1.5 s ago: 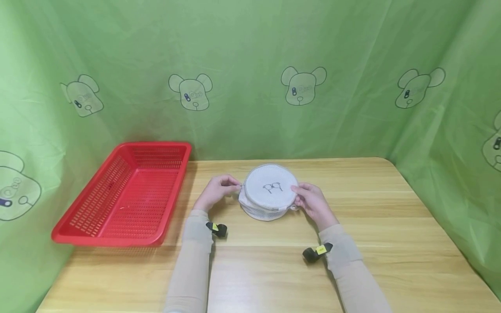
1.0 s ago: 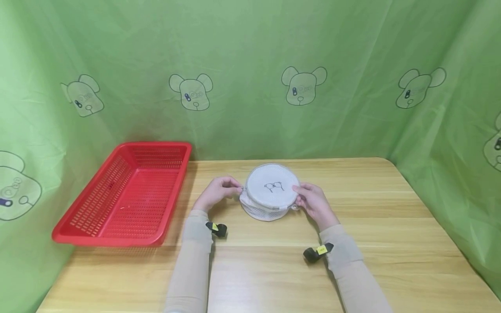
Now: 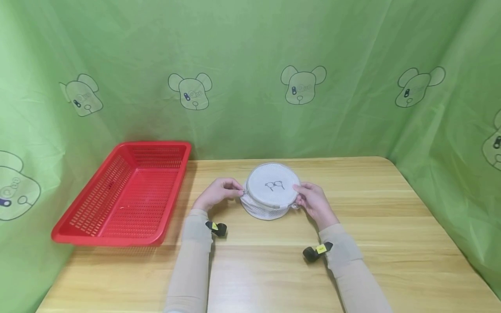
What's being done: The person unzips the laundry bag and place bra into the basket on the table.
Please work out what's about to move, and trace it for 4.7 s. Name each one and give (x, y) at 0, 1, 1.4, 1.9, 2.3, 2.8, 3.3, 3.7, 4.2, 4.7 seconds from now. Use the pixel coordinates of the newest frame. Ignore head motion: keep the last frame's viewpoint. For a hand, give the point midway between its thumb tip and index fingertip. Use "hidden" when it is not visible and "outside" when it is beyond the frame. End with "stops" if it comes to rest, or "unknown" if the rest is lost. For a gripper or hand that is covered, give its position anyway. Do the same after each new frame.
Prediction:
left hand: (255, 192) (255, 192) (252, 190) (248, 184) (247, 182) (248, 181) (247, 181) (248, 181) stops

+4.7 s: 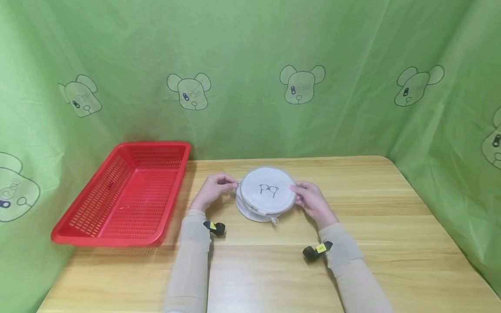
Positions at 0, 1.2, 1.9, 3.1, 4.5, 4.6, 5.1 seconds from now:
left hand: (249, 184) (249, 188) (249, 190) (252, 196) (246, 186) stops

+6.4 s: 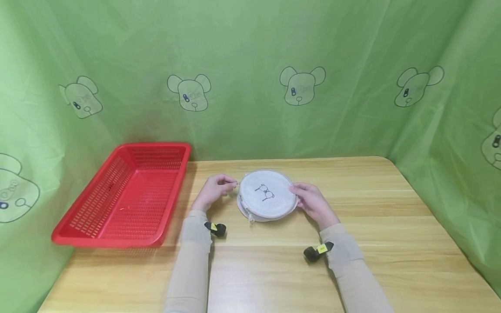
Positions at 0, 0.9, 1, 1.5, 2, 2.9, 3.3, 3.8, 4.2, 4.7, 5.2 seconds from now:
left hand: (249, 184) (248, 185) (248, 186) (248, 187) (248, 188) (248, 191) (248, 193) (250, 195) (249, 192) (248, 187) (247, 181)

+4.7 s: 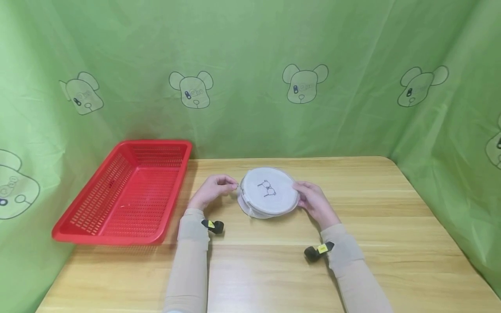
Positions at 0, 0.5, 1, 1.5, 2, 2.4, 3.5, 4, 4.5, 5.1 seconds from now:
left hand: (249, 185) (248, 180) (248, 175) (249, 176) (248, 175) (243, 171) (257, 168) (273, 178) (282, 186) (284, 193)

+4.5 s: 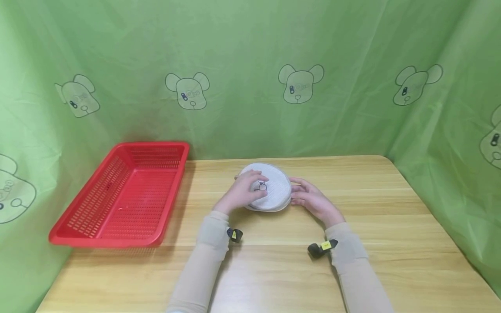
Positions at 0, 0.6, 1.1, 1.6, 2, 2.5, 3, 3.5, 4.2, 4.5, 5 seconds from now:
left hand: (279, 186) (281, 193) (281, 197) (281, 196) (281, 194) (279, 190) (279, 186) (278, 182) (274, 174) (270, 169) (262, 163)

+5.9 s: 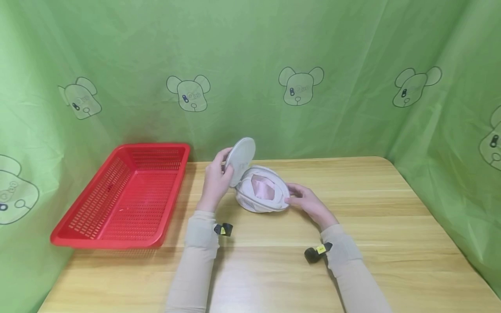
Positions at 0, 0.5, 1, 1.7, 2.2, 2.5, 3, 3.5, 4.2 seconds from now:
left hand: (244, 156) (237, 155) (231, 156) (223, 154) (218, 155) (217, 156) (215, 159) (214, 165) (212, 171)

